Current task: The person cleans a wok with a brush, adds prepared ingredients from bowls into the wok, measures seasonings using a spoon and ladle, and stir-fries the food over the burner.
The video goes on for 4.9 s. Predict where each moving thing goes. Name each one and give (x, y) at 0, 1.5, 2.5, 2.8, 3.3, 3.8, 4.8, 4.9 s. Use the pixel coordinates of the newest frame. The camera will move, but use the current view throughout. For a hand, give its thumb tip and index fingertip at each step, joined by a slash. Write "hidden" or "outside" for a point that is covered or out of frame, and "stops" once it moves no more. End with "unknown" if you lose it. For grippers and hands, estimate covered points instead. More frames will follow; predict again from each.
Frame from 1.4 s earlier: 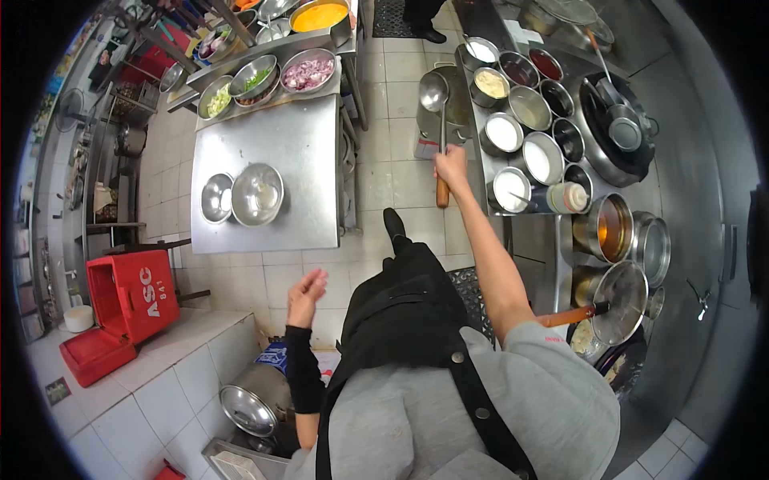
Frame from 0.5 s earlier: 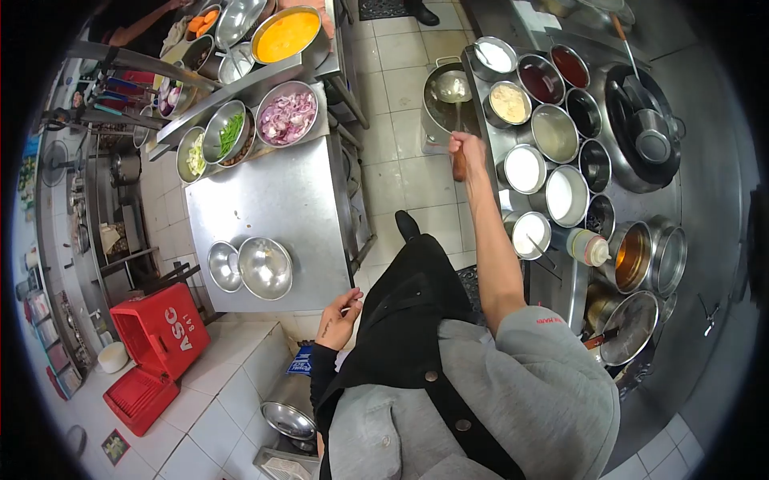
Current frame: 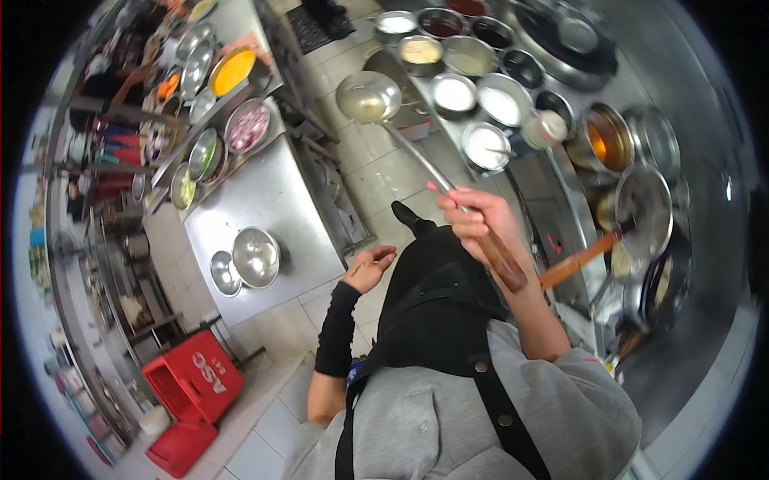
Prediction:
long steel ladle with wooden handle: (415, 152) (670, 346) (676, 341) (678, 345) (641, 139) (546, 58) (707, 243) (708, 274)
left hand: (393, 257)/(393, 251) (572, 336)/(574, 335) (549, 354)/(549, 353) (589, 347)/(592, 335) (543, 274)/(549, 241) (564, 239)/(559, 204) (634, 276)/(645, 255) (640, 285)/(651, 267)
right hand: (458, 191)/(447, 191) (651, 370)/(661, 364) (656, 370)/(660, 362) (661, 360)/(664, 353) (640, 189)/(639, 172) (556, 86)/(554, 87) (698, 268)/(697, 260) (695, 296)/(695, 293)

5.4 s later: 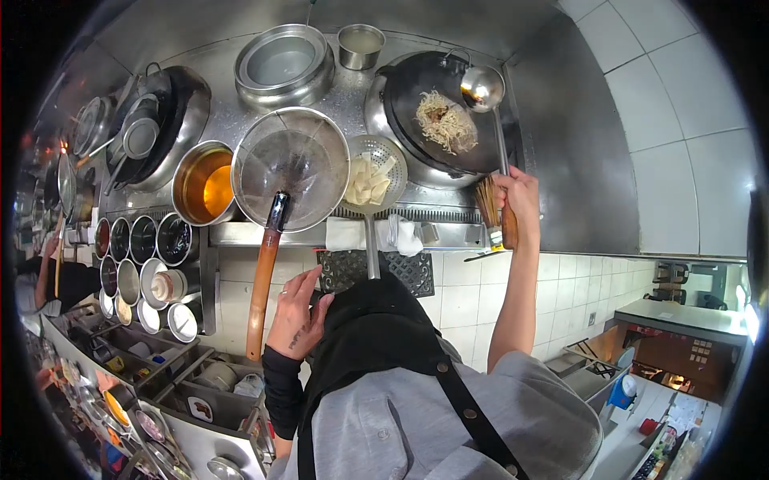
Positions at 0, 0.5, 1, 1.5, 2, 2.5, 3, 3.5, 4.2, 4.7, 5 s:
long steel ladle with wooden handle: (500, 144) (421, 133) (149, 253) (150, 263) (136, 256) (353, 127) (472, 146) (187, 236) (186, 279) (272, 171) (470, 153)
plastic squeeze bottle of sauce: (171, 286) (171, 286) (171, 286) (171, 286) (171, 286) (171, 286) (171, 286) (171, 286) (170, 286) (128, 329) (156, 287)
left hand: (328, 298)/(320, 270) (286, 321)/(272, 294) (196, 354)/(180, 337) (178, 362)/(166, 347) (181, 350)/(170, 334) (222, 312)/(215, 292) (251, 304)/(244, 279) (188, 314)/(170, 315) (184, 275)/(158, 292) (144, 310)/(118, 320) (197, 286)/(132, 281)
right hand: (496, 177)/(495, 174) (414, 181)/(409, 173) (176, 265)/(170, 252) (173, 276)/(171, 275) (155, 262)/(154, 261) (367, 190)/(367, 165) (464, 186)/(464, 175) (220, 275)/(217, 255) (207, 303)/(204, 293) (290, 234)/(285, 193) (481, 194)/(484, 171)

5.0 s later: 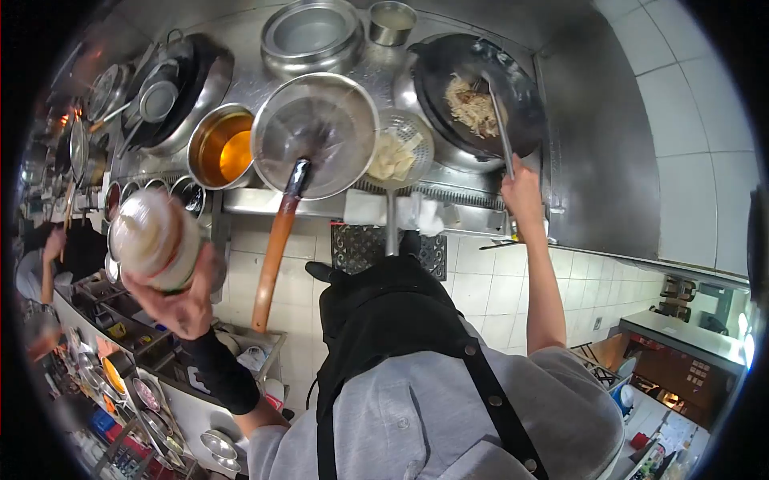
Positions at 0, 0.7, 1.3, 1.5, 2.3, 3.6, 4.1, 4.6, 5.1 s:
long steel ladle with wooden handle: (502, 134) (557, 155) (559, 153) (562, 156) (515, 140) (527, 143) (526, 154) (531, 180) (530, 146)
plastic squeeze bottle of sauce: (159, 244) (436, 69) (468, 58) (458, 26) (464, 61) (179, 251) stops
left hand: (204, 245)/(133, 236) (468, 79)/(468, 71) (502, 82)/(502, 74) (494, 57)/(491, 49) (475, 89)/(460, 49) (204, 244)/(173, 263) (448, 246)/(429, 233) (457, 242)/(460, 244) (453, 235)/(460, 231)
right hand: (510, 178)/(515, 155) (555, 193)/(557, 177) (559, 190)/(562, 176) (561, 194)/(565, 181) (535, 185)/(529, 161) (519, 173)/(517, 172) (541, 201)/(538, 178) (555, 236)/(554, 211) (534, 183)/(537, 169)

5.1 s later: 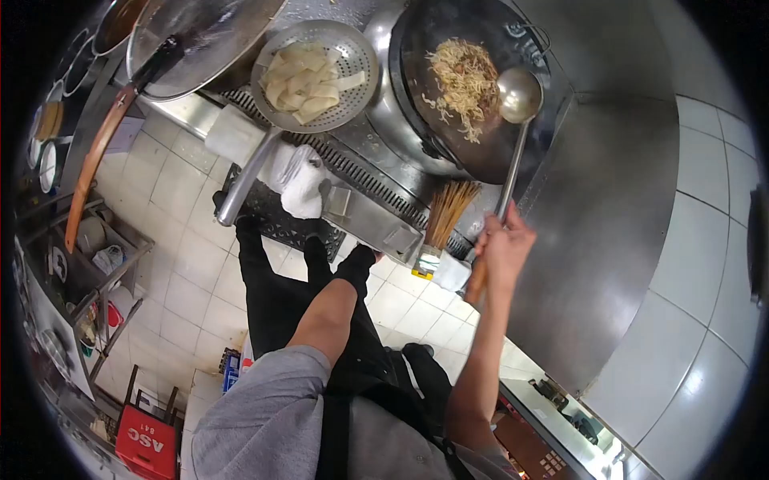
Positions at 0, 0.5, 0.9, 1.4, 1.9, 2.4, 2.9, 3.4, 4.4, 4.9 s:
long steel ladle with wooden handle: (511, 174) (461, 241) hidden hidden hidden hidden hidden hidden hidden hidden
left hand: (351, 224)/(363, 223) (357, 305)/(364, 251) unknown
right hand: (484, 226)/(499, 210) (393, 304)/(391, 283) (49, 314)/(59, 306) unknown

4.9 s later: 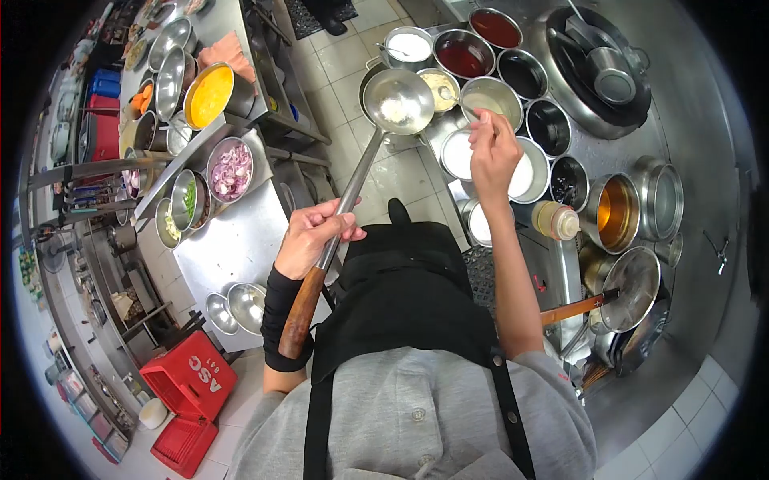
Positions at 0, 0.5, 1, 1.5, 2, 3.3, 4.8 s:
long steel ladle with wooden handle: (356, 186) (344, 184) (345, 179) (345, 183) (356, 181) (484, 227) (627, 381)
small metal seasoning spoon: (457, 101) (439, 92) (452, 91) (456, 91) (464, 94) hidden hidden
left hand: (348, 215)/(359, 207) (345, 224)/(351, 224) (341, 214)/(351, 202) (338, 216)/(346, 204) (350, 207)/(360, 195) (460, 278)/(455, 247) (612, 383)/(625, 376)
right hand: (484, 116)/(473, 114) (485, 100)/(473, 99) (483, 101)/(471, 100) (487, 103)/(476, 101) (483, 107)/(472, 105) (529, 264)/(542, 254) (615, 388)/(613, 388)

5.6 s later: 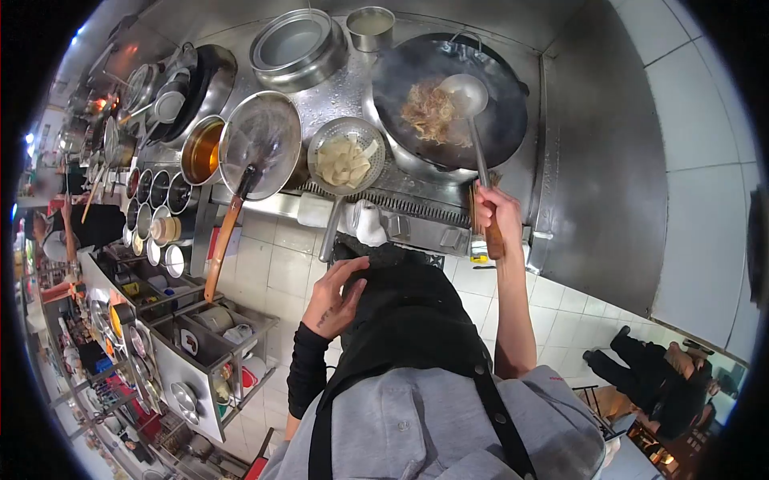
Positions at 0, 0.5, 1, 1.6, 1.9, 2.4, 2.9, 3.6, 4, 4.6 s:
long steel ladle with wooden handle: (479, 156) (498, 142) (483, 176) (506, 160) (486, 166) (457, 143) (491, 193) (486, 160) (483, 183) (474, 163)
left hand: (362, 282)/(365, 262) (361, 280)/(364, 260) (378, 273)/(380, 254) (395, 273)/(400, 253) (385, 274)/(389, 256) (379, 272)/(384, 255) (397, 265)/(402, 248) (361, 277)/(362, 257) (374, 264)/(377, 245) (381, 272)/(383, 252)
right hand: (484, 187)/(479, 190) (493, 171)/(492, 174) (512, 244)/(513, 215) (497, 205)/(501, 195) (486, 202)/(485, 202) (485, 192)/(486, 169) (517, 255)/(520, 231) (494, 224)/(498, 202) (493, 234)/(496, 216) (482, 212)/(481, 201)

